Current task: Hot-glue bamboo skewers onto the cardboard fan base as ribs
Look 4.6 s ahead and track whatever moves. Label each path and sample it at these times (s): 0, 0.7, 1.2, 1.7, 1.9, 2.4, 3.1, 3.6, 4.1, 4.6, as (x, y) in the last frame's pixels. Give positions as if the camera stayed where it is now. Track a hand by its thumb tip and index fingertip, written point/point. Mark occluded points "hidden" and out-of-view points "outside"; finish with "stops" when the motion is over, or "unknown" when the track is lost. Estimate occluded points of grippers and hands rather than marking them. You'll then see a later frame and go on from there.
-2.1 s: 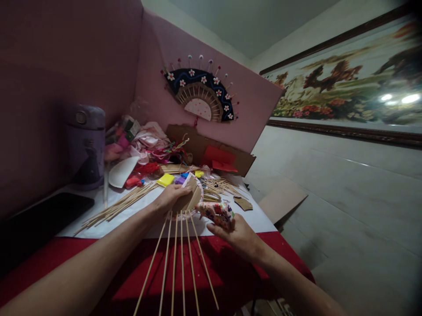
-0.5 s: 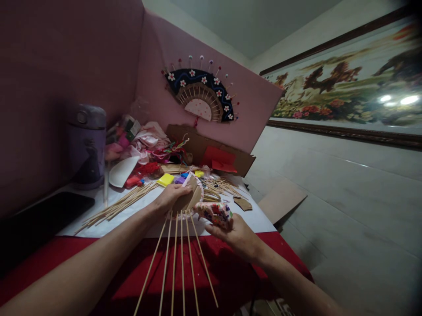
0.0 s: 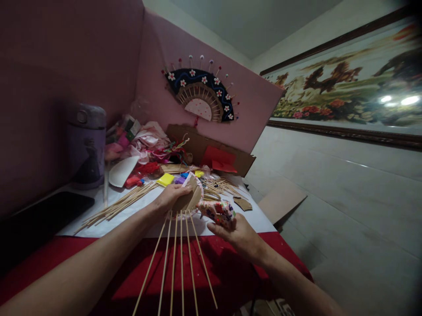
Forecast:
right hand: (209, 224)/(207, 225) (210, 221)/(209, 222) (210, 228)/(207, 228) (209, 232)/(205, 228) (209, 231)/(203, 223) (210, 231)/(206, 226) (209, 228)/(204, 219) (211, 226)/(206, 223) (210, 228)/(202, 216) (208, 230)/(205, 227)

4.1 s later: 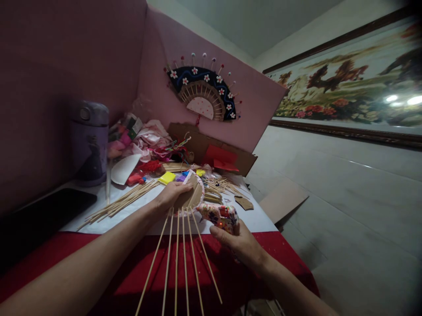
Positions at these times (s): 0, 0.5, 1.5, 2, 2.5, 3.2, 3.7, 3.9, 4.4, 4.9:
right hand: (211, 226)/(204, 214) (209, 228)/(206, 226) (209, 228)/(207, 228) (208, 228)/(206, 227) (209, 228)/(206, 228) (209, 230)/(208, 233) stops

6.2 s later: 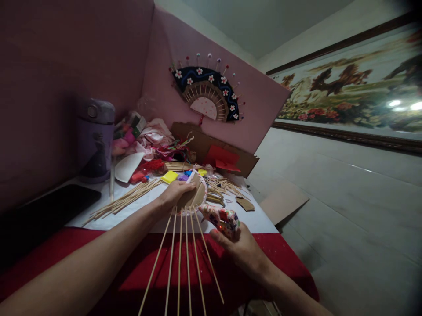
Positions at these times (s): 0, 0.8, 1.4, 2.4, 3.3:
floral hot glue gun: (224, 219) (224, 218) (224, 217) (223, 213) (217, 224)
right hand: (211, 229)/(207, 225) (211, 227)/(207, 226) (213, 227)/(207, 217) (216, 220)/(211, 231) (214, 228)/(216, 224)

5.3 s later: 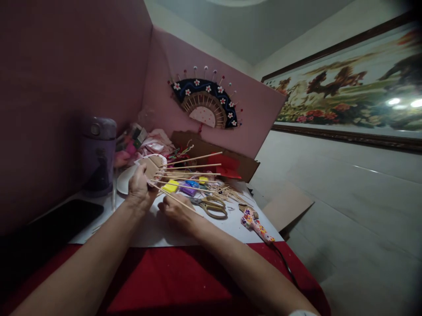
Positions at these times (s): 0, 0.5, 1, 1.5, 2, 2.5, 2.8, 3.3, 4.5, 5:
cardboard fan base with skewer ribs: (156, 168) (146, 166) (141, 166) (137, 166) (175, 181) (181, 187) (179, 186) (179, 186) (177, 186) (176, 188)
bamboo skewer: hidden hidden hidden (165, 216) (235, 185) (219, 196) (218, 196) (217, 196) (215, 196) (212, 196)
left hand: (147, 164)/(154, 161) (138, 162)/(146, 157) (136, 161)/(143, 156) (130, 162)/(139, 158) (174, 174)/(181, 174) (180, 179)/(184, 178) (177, 179)/(180, 179) stops
right hand: (162, 210)/(163, 211) (155, 204)/(155, 206) (149, 201)/(149, 208) (171, 210)/(172, 215) (230, 183)/(232, 186) (214, 195)/(215, 197) (212, 194)/(212, 196) (212, 195)/(213, 197) (211, 193)/(210, 197) (209, 195)/(207, 198)

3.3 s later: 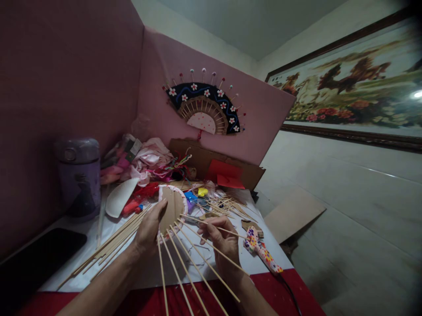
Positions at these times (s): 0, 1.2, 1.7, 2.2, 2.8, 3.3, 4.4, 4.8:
left hand: (169, 201)/(175, 199) (168, 201)/(173, 196) (167, 203)/(174, 199) (168, 203)/(176, 199) (166, 203)/(173, 200) (166, 203)/(173, 202) (169, 204)/(173, 205) (176, 213)/(174, 207)
right hand: (209, 225)/(209, 228) (207, 224)/(206, 226) (205, 226)/(203, 227) stops

